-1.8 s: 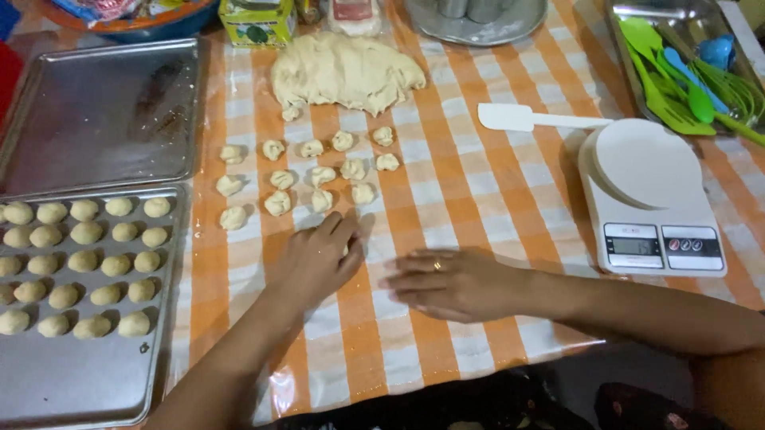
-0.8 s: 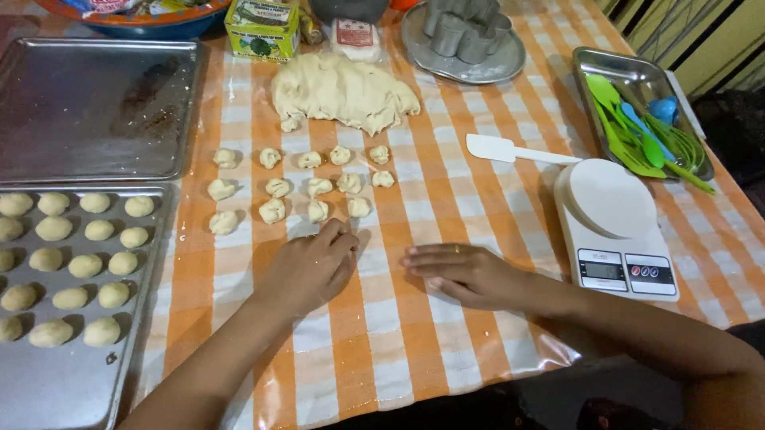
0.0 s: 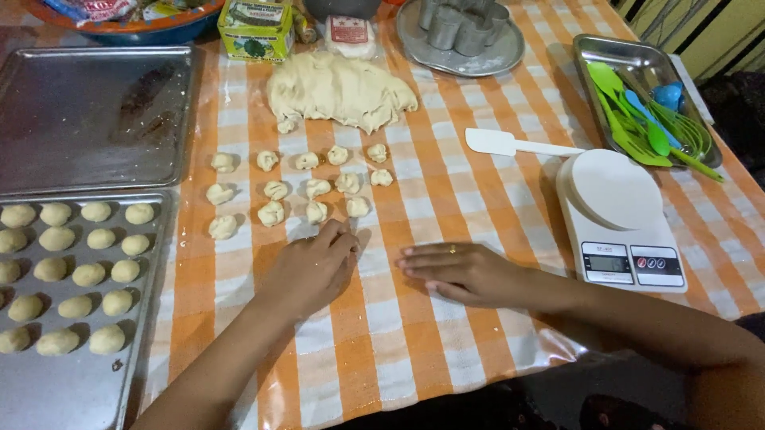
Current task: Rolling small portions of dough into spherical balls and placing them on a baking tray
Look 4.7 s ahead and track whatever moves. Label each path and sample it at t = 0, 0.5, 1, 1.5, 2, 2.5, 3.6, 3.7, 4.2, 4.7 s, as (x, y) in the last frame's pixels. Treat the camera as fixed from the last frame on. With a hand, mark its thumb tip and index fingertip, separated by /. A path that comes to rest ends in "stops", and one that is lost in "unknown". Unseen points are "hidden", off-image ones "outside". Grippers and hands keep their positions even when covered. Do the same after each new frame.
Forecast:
right hand: (421, 284)/(405, 276) (401, 335)/(384, 320) (399, 265)/(386, 254) (428, 322)/(409, 316) (388, 290)/(368, 267) (438, 277)/(423, 270) (390, 283)/(372, 265) (388, 299)/(370, 285) (445, 284)/(433, 269) (453, 271)/(444, 260)

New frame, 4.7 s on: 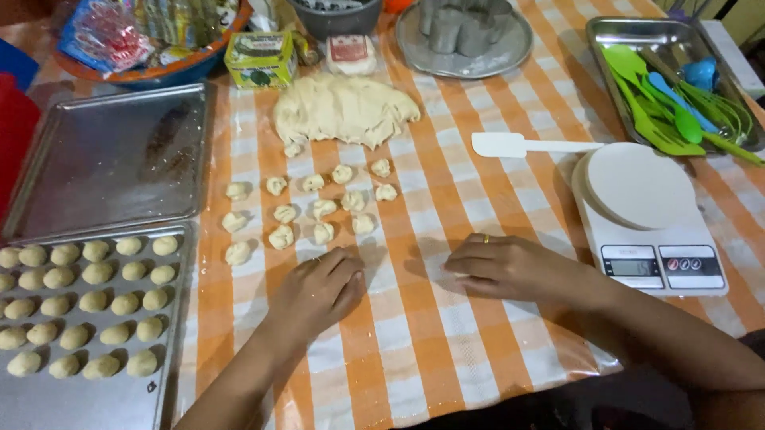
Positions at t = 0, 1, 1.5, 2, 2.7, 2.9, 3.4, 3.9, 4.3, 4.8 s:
small dough ball: (455, 276) (449, 260) hidden hidden hidden hidden hidden hidden hidden hidden
right hand: (458, 285)/(449, 274) (454, 278)/(437, 270) (456, 271)/(445, 264) (455, 267)/(444, 262) (454, 270)/(441, 260) (453, 269)/(440, 262) (456, 269)/(441, 265) (460, 266)/(446, 262) (461, 262)/(449, 259) (454, 270)/(448, 260)

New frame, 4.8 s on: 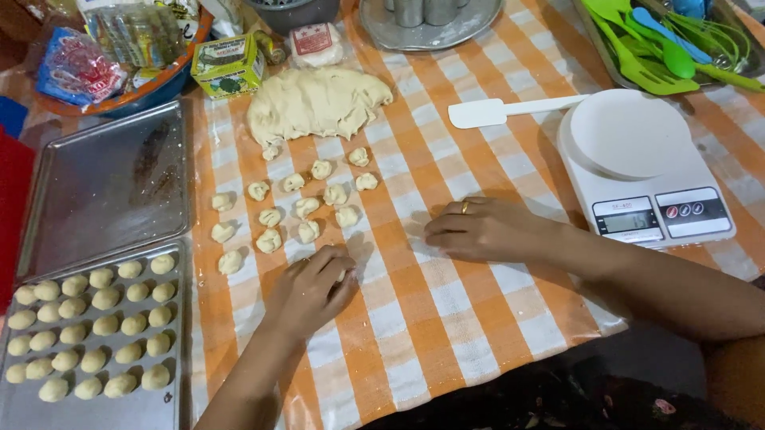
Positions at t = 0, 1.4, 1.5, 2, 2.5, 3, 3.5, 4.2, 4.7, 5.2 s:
small dough ball: hidden hidden hidden (385, 273) (329, 265) (263, 231) (273, 232) stops
left hand: (352, 270)/(350, 270) (342, 255)/(353, 247) (349, 261)/(357, 255) (382, 292)/(381, 273) (338, 268)/(332, 251) (271, 235)/(260, 211) (281, 235)/(270, 218) (283, 235)/(275, 223) stops
right hand: (437, 251)/(430, 241) (438, 246)/(427, 239) (441, 245)/(430, 239) (387, 294)/(372, 265) (371, 267)/(354, 243) (362, 290)/(357, 261) stops

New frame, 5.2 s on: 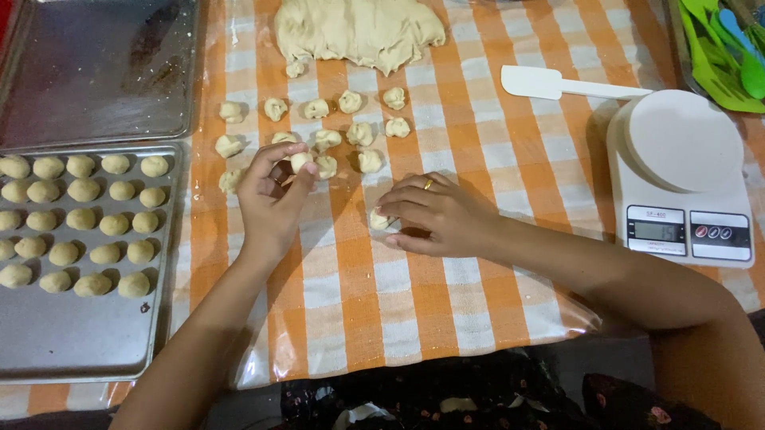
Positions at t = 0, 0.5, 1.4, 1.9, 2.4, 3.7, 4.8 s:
small dough ball: (301, 162) (304, 164) hidden hidden outside hidden hidden
small dough piece: (380, 219) (381, 220) (374, 220) (375, 221) (382, 218) (395, 226) hidden
left hand: (308, 166)/(302, 151) (310, 167)/(304, 153) outside outside outside/(1, 257) (76, 233)/(31, 193) (401, 250)/(412, 255)

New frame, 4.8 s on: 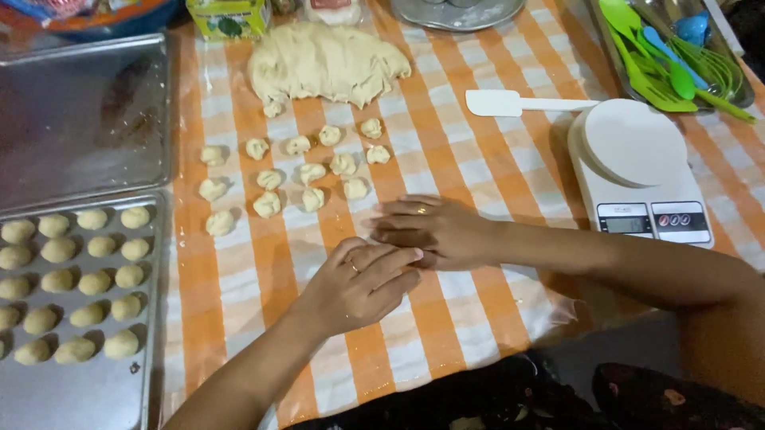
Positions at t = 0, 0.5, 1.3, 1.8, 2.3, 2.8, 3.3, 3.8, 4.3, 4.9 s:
small dough piece: (355, 189) (355, 189) (355, 189) (355, 189) (355, 189) (355, 189) (358, 190) hidden hidden (353, 252)
left hand: (406, 275)/(417, 279) (420, 303)/(424, 308) (415, 305)/(421, 307) (423, 297)/(421, 302) (429, 299)/(424, 304) (414, 284)/(420, 283) (382, 244)/(369, 199) (380, 244)/(380, 228) (382, 252)/(364, 240) (375, 244)/(365, 224)
right hand: (398, 265)/(381, 245) (417, 297)/(409, 286) (431, 281)/(419, 278) (394, 283)/(392, 272) (440, 228)/(421, 223) (459, 317)/(441, 309) (408, 242)/(400, 236) (451, 229)/(441, 227) (416, 279)/(412, 275) (394, 247)/(383, 231)

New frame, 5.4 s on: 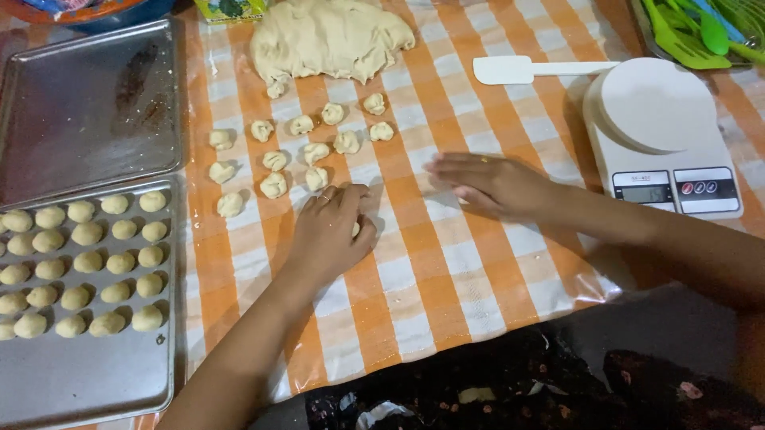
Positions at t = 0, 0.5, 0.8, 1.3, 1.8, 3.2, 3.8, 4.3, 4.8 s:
small dough piece: (463, 199) hidden hidden hidden hidden (458, 220) (459, 216) (459, 214) (456, 206)
right hand: (452, 193)/(431, 180) (436, 274)/(414, 258) (448, 194)/(422, 177) (441, 283)/(418, 271) (394, 216)/(378, 195) (447, 226)/(429, 212) (420, 255)/(417, 251) (449, 225)/(444, 212) (451, 220)/(444, 202)

